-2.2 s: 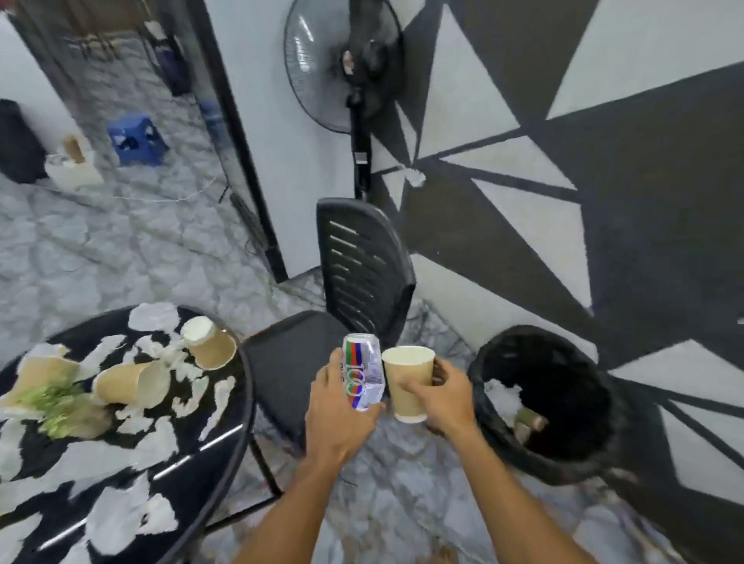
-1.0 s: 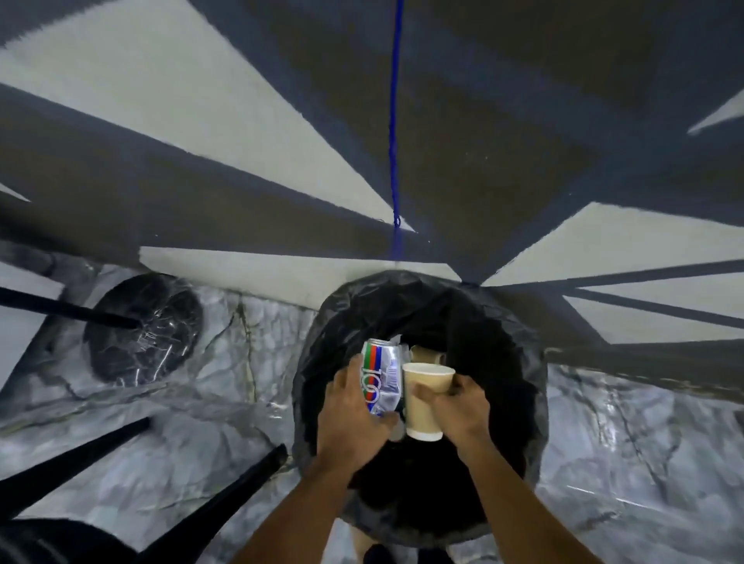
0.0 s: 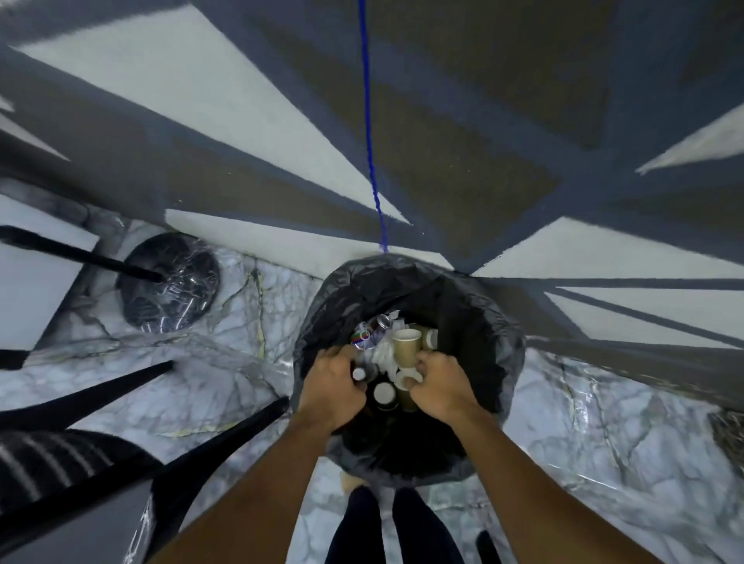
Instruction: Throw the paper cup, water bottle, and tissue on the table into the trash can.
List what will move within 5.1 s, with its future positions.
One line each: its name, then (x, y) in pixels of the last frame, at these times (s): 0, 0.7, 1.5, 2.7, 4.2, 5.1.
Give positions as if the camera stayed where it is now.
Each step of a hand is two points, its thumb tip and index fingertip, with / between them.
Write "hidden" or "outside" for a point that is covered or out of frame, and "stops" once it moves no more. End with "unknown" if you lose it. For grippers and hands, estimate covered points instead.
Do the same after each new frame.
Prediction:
brown paper cup: outside outside outside outside outside (418, 376)
left hand: (359, 387)/(355, 356) outside unknown
right hand: (400, 383)/(408, 373) outside unknown

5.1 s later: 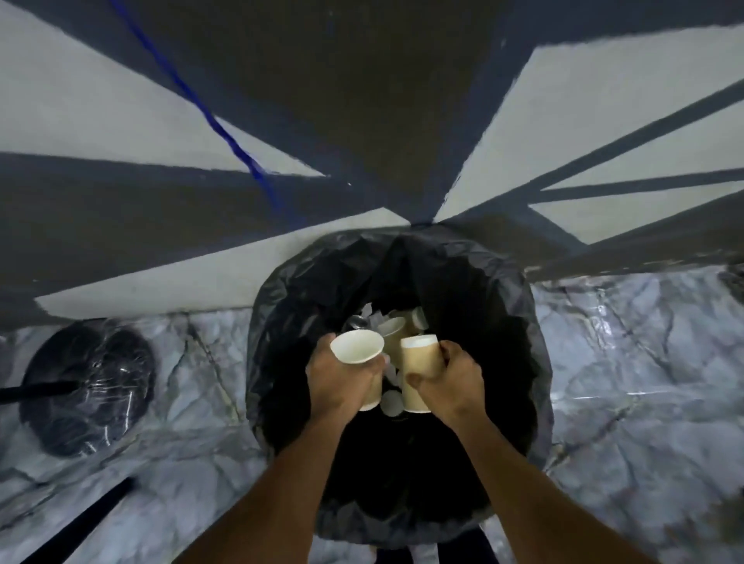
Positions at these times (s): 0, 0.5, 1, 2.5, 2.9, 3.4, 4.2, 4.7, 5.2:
brown paper cup: (360, 366) (373, 368) stops
brown paper cup: (421, 371) (433, 354) hidden hidden hidden hidden hidden hidden (428, 396)
left hand: (388, 355)/(349, 339) (382, 379)/(355, 349) (299, 454)/(275, 424) unknown
right hand: (407, 376)/(435, 345) (424, 380)/(437, 363) (384, 448)/(377, 390) unknown

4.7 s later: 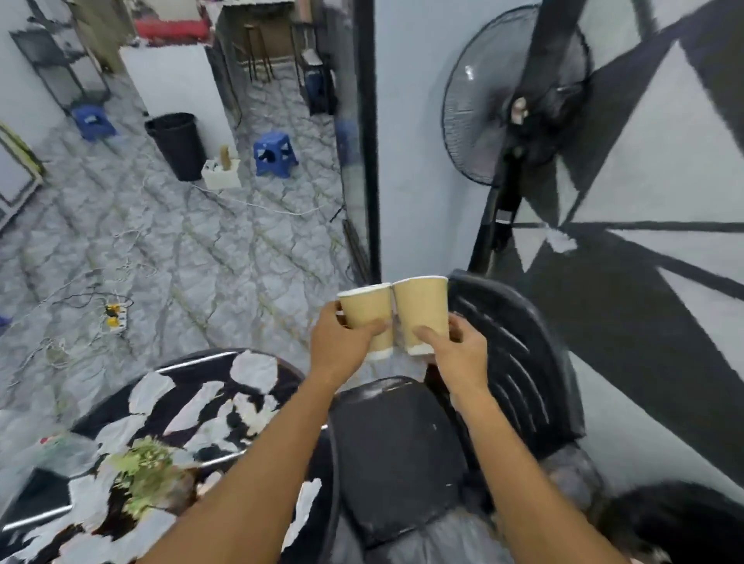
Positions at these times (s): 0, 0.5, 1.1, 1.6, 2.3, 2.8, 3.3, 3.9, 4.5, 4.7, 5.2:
brown paper cup: (422, 313) outside outside outside outside stops
brown paper cup: (369, 319) (737, 464) outside outside outside stops
clear plastic water bottle: (49, 454) (49, 454) (49, 454) (49, 454) (49, 454) (49, 454) (49, 454) (49, 454) (49, 454) (49, 454) (38, 436)
left hand: (389, 320)/(357, 305) outside outside outside outside outside outside/(715, 487) outside outside outside (1, 467)/outside
right hand: (414, 329)/(429, 315) outside outside outside outside outside outside outside outside outside/(84, 544) (54, 440)/(57, 423)

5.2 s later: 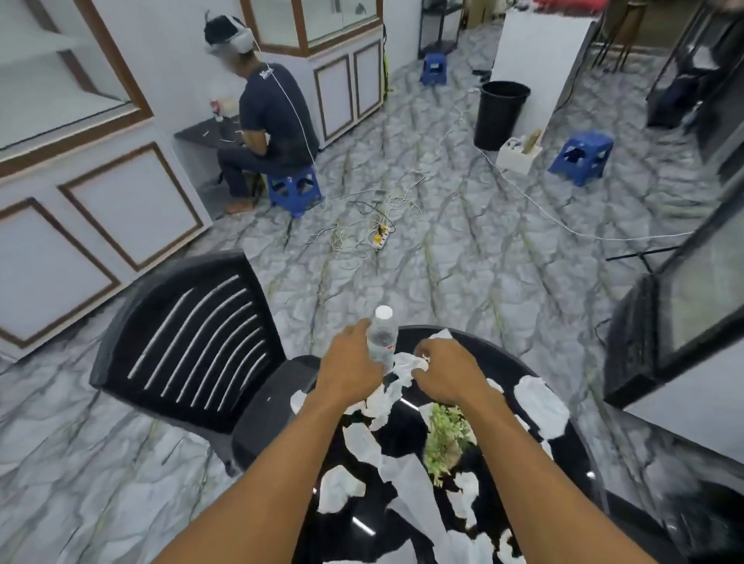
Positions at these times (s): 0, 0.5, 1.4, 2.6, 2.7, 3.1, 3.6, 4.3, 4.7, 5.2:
clear plastic water bottle: (381, 338) (398, 327) outside outside outside outside outside outside hidden hidden
left hand: (382, 362)/(368, 320) (410, 337)/(396, 305) outside outside outside outside outside outside outside outside
right hand: (418, 368)/(415, 351) (428, 364)/(430, 350) outside outside outside outside unknown

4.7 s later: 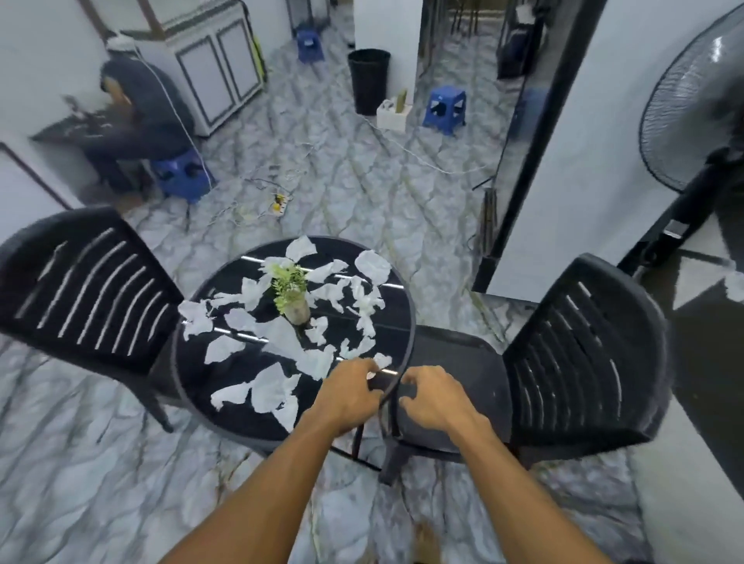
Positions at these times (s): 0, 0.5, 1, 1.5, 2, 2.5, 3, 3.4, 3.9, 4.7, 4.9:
crumpled white tissue wad: (286, 413) (286, 413) (306, 418) (307, 405) (292, 393) (253, 404) (239, 364) (273, 358) (278, 356) (326, 356) (328, 361)
crumpled white tissue wad: (379, 363) (379, 363) (336, 393) (315, 383) (308, 380) (261, 352) (267, 356) (279, 355) (306, 357) (342, 353) (351, 334)
left hand: (379, 392)/(380, 376) (312, 394)/(307, 383) (299, 411)/(304, 400) (298, 400)/(308, 399) (281, 395)/(290, 385) (234, 404)/(241, 396) (220, 364)/(227, 357) (265, 357)/(260, 329) (269, 351)/(267, 329) (323, 347)/(320, 329) (324, 350)/(325, 346)
right hand: (408, 396)/(405, 389) (363, 378)/(367, 369) (359, 392)/(347, 395) (332, 379)/(326, 377) (325, 389)/(317, 390) (275, 357)/(267, 343) (279, 373)/(274, 368) (293, 370)/(278, 363) (314, 367)/(307, 357) (357, 371)/(348, 368) (358, 348)/(352, 343)

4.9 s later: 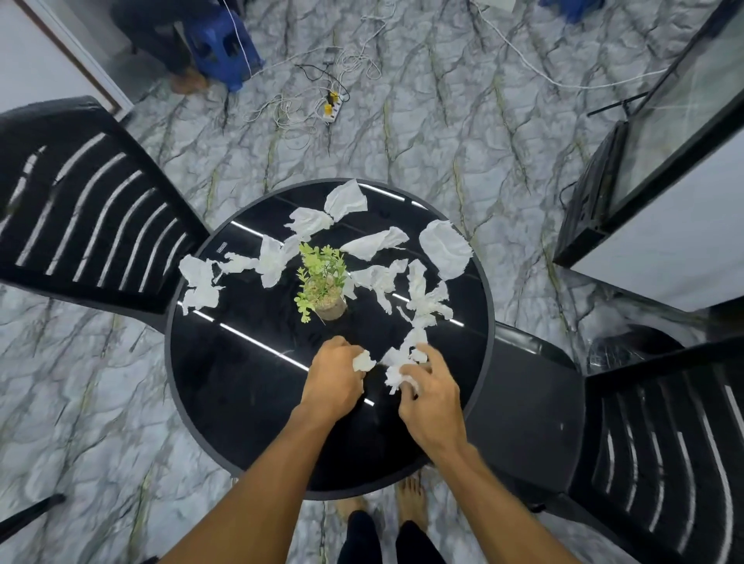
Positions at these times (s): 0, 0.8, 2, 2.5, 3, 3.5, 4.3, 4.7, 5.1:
crumpled white tissue wad: (363, 362) (433, 318) (419, 293) (418, 312) (450, 326) outside outside outside outside
crumpled white tissue wad: (401, 367) (426, 374) (425, 336) (460, 350) (492, 362) outside outside outside outside
left hand: (360, 371)/(362, 365) (426, 335)/(432, 311) (411, 294)/(421, 281) (406, 308)/(410, 311) (446, 326)/(446, 318) outside outside outside outside
right hand: (409, 386)/(401, 378) (438, 398)/(426, 376) (432, 356)/(427, 338) (467, 365)/(468, 358) (488, 371)/(499, 368) outside outside outside outside

